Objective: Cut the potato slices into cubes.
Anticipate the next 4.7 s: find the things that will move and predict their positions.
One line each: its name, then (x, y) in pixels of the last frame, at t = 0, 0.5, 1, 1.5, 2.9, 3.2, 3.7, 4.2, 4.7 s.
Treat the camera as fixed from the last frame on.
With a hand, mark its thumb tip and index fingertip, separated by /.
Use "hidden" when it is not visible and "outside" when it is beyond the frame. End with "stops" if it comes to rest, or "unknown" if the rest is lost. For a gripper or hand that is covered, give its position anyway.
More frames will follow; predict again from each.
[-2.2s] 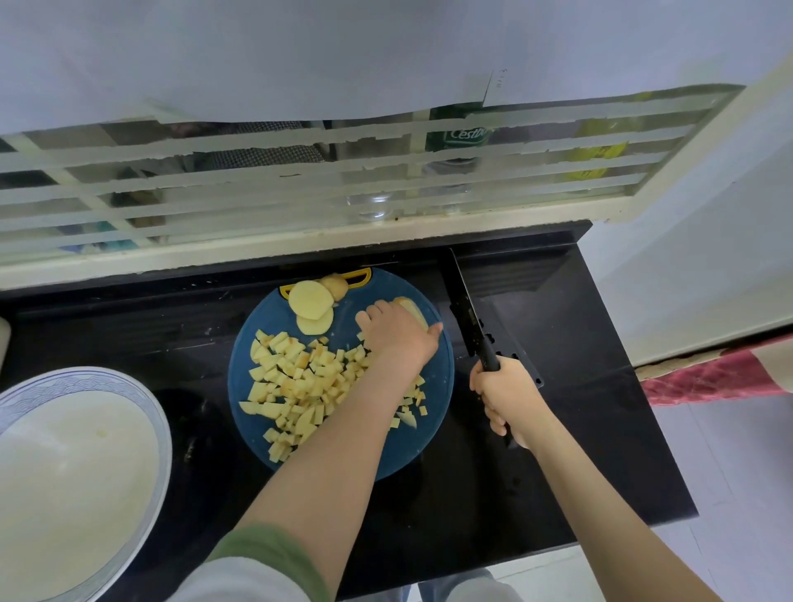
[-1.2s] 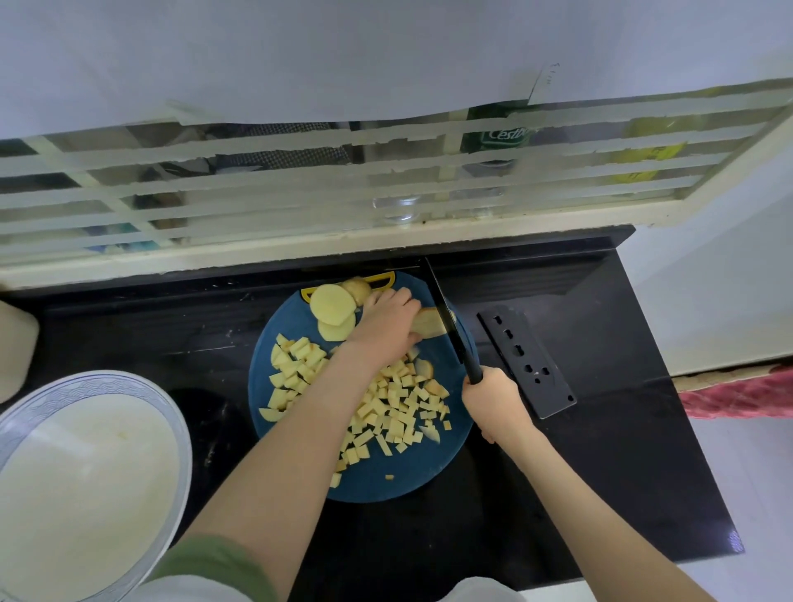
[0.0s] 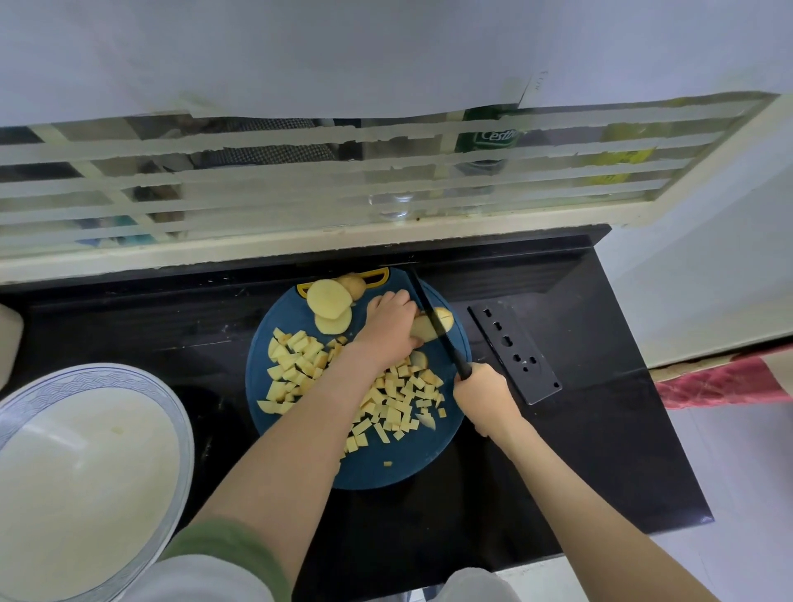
black kitchen knife: (439, 326) (436, 329) (430, 315) (433, 329) (434, 332) (430, 324) (452, 326) (432, 333) (423, 327)
left hand: (424, 335)/(417, 308) (406, 320)/(401, 310) (407, 318)/(402, 306) (403, 318)/(395, 313) (404, 319)/(403, 317) (408, 323)/(407, 320) (416, 342)/(410, 313) (412, 331)/(405, 317) (411, 332)/(405, 322)
right hand: (458, 379)/(453, 387) (458, 377)/(454, 391) (451, 366)/(445, 377) (456, 380)/(453, 394) (453, 382)/(451, 395) (453, 374)/(447, 382) (471, 381)/(469, 391) (452, 384)/(451, 398) (451, 378)/(445, 386)

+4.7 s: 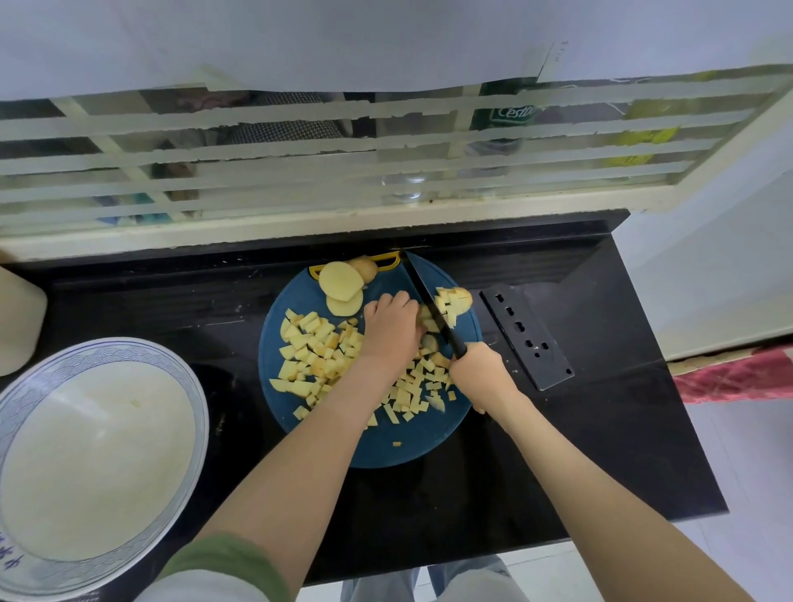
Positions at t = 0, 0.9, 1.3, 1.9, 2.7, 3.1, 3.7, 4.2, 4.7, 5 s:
black kitchen knife: (434, 310) (433, 313) (429, 308) (470, 303) (450, 339) (463, 323) (462, 325) (423, 330) (398, 350) (409, 335)
stack of potato slices: (440, 312) (440, 311) (438, 313) (445, 310) (431, 323) (417, 330) (417, 330) hidden hidden hidden
left hand: (422, 316)/(416, 306) (418, 315)/(408, 305) (420, 316)/(414, 309) (416, 312)/(424, 293) (392, 328)/(407, 287) (380, 346)/(392, 306) (371, 338)/(384, 304) (397, 288)/(407, 271) (364, 306)/(366, 309) (334, 304)/(340, 307)
right hand: (461, 362)/(455, 369) (460, 362)/(459, 376) (459, 356)/(454, 366) (488, 345)/(487, 360) (488, 375)/(477, 376) (496, 370)/(487, 372) (485, 365)/(480, 371) (463, 348)/(449, 323) (455, 359)/(443, 349) (463, 367)/(453, 351)

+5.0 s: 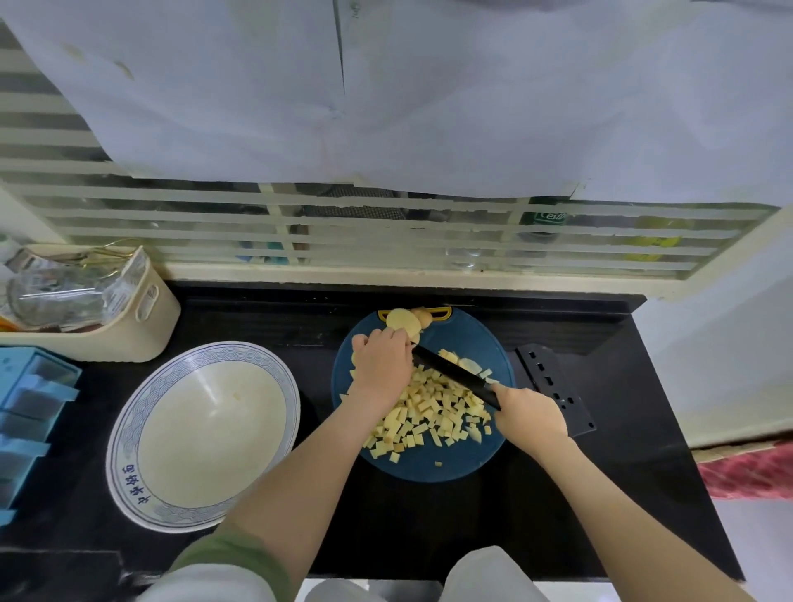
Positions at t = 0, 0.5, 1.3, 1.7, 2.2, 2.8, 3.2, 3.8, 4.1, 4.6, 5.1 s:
black kitchen knife: (456, 372) (470, 365) (483, 349) (477, 353) (497, 362) (488, 374) (529, 358) (521, 357) stops
stack of round potato slices: (403, 325) (403, 325) (408, 325) (408, 334) (410, 324) (433, 321) (486, 346) (477, 353) (473, 353) (496, 349) (493, 358)
left hand: (405, 336)/(407, 341) (406, 356)/(398, 361) (423, 339)/(396, 302) (420, 350)/(400, 310) (424, 344)/(401, 306) (447, 337)/(423, 303) (489, 365)/(489, 324) (484, 346)/(472, 324) (491, 356)/(452, 338) (501, 356)/(493, 328) (501, 368)/(484, 339)
right hand: (500, 404)/(491, 390) (506, 398)/(498, 399) (508, 383)/(504, 390) (500, 388)/(495, 384) (516, 407)/(509, 414) (512, 425)/(511, 435) (541, 415)/(538, 417) (526, 405)/(523, 409) (526, 403)/(522, 407) (527, 397)/(523, 401) (520, 400)/(517, 403)

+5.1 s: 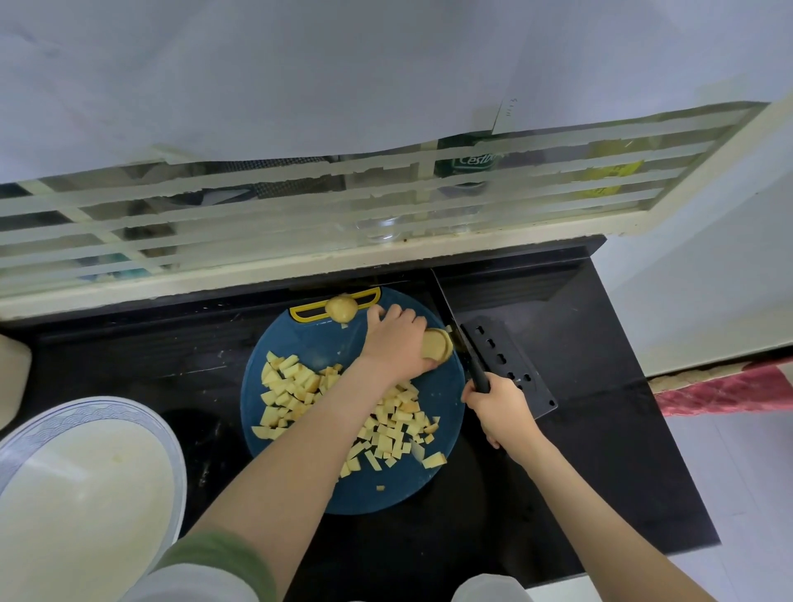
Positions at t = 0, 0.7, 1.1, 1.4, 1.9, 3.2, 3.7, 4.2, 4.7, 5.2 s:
black kitchen knife: (461, 336) (451, 345) (451, 340) (443, 344) (432, 348) (425, 342) (420, 344) (430, 340) (424, 345) (419, 339)
stack of round potato slices: (434, 345) (423, 346) (419, 345) stops
left hand: (443, 357)/(422, 323) (428, 354)/(419, 322) (424, 352)/(411, 320) (420, 353)/(403, 322) (418, 352)/(404, 323) (414, 354)/(394, 327) stops
right hand: (468, 392)/(464, 397) (460, 396)/(456, 405) (456, 395)/(454, 402) (448, 396)/(448, 408) (451, 401)/(444, 410) (442, 390)/(439, 405) (445, 397)/(439, 406) (445, 392)/(439, 406) stops

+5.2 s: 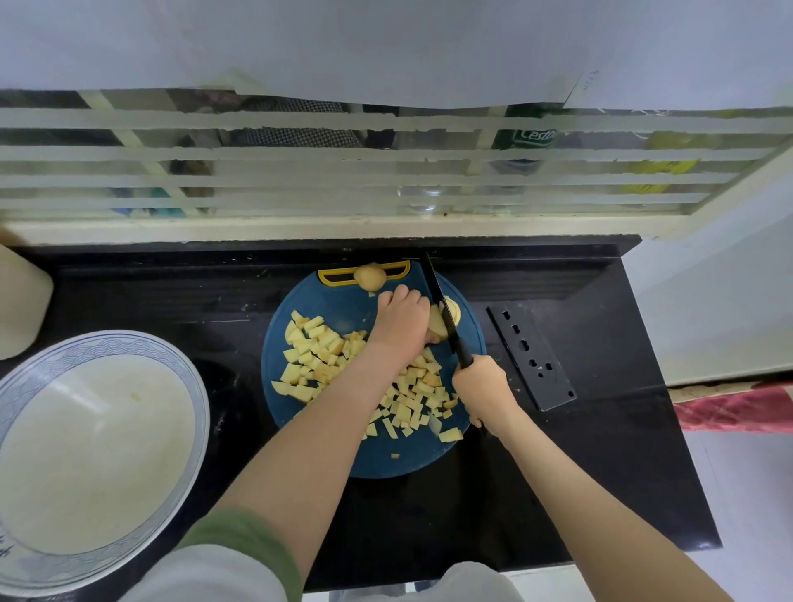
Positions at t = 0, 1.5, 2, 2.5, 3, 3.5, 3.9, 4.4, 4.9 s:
black kitchen knife: (447, 315) (447, 317) (438, 321) (442, 322) (462, 355) (443, 358) (443, 355) (474, 358) (496, 333)
stack of round potato slices: (440, 319) (441, 318) (438, 319) (446, 322) (446, 332) (434, 328) (422, 322) (416, 326) (428, 327)
left hand: (443, 328)/(424, 300) (429, 317)/(409, 318) (426, 317)/(409, 319) (414, 316)/(414, 318) (447, 333)/(447, 317) (438, 329)/(431, 318) (399, 299)/(400, 311) (381, 287)/(380, 312) (403, 314)/(389, 317)
right hand: (462, 369)/(459, 378) (464, 367)/(458, 381) (460, 375)/(457, 381) (460, 376)/(455, 390) (491, 375)/(481, 351) (489, 378)/(478, 361) (509, 385)/(500, 371) (523, 403)/(518, 412) (521, 381)/(514, 384)

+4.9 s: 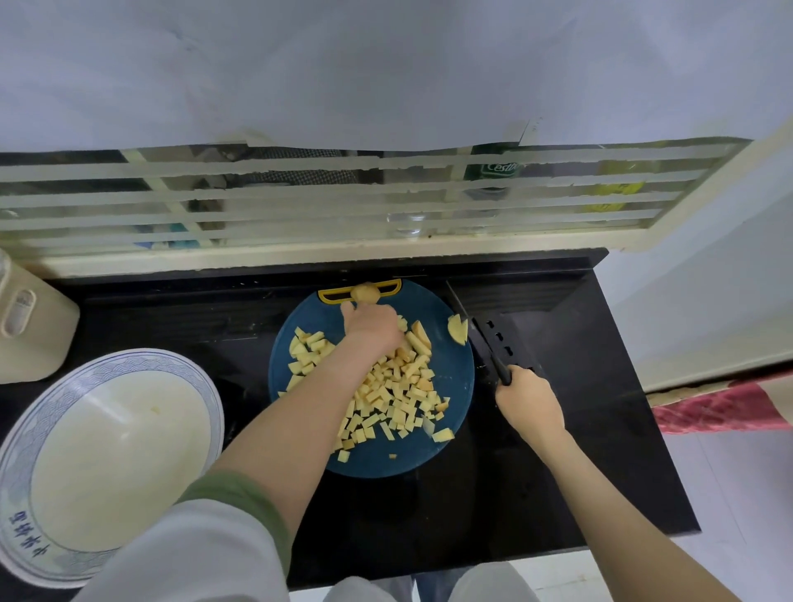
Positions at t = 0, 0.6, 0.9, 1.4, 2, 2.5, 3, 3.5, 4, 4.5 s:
black kitchen knife: (481, 340) (465, 339) (459, 345) (471, 338) (463, 332) (465, 334) (471, 340) (475, 340) (453, 342) (449, 338)
stack of round potato slices: (419, 338) (427, 337) (433, 335) (442, 336) (440, 338) (440, 338) (444, 340) (437, 340) stops
left hand: (396, 327)/(383, 330) (405, 315)/(394, 336) (417, 311)/(408, 330) (445, 300)/(433, 310) (407, 336)/(395, 327) (393, 317)/(391, 301) (453, 351)/(434, 314) (443, 359)/(427, 312) (441, 351)/(422, 311) (440, 353)/(422, 307)
right hand: (504, 383)/(499, 386) (487, 377)/(480, 383) (474, 385)/(468, 392) (479, 385)/(478, 393) (470, 376)/(467, 385) (475, 378)/(471, 388) (476, 390)/(474, 395) (479, 388)/(477, 395) (470, 394)/(464, 406) (462, 390)/(456, 396)

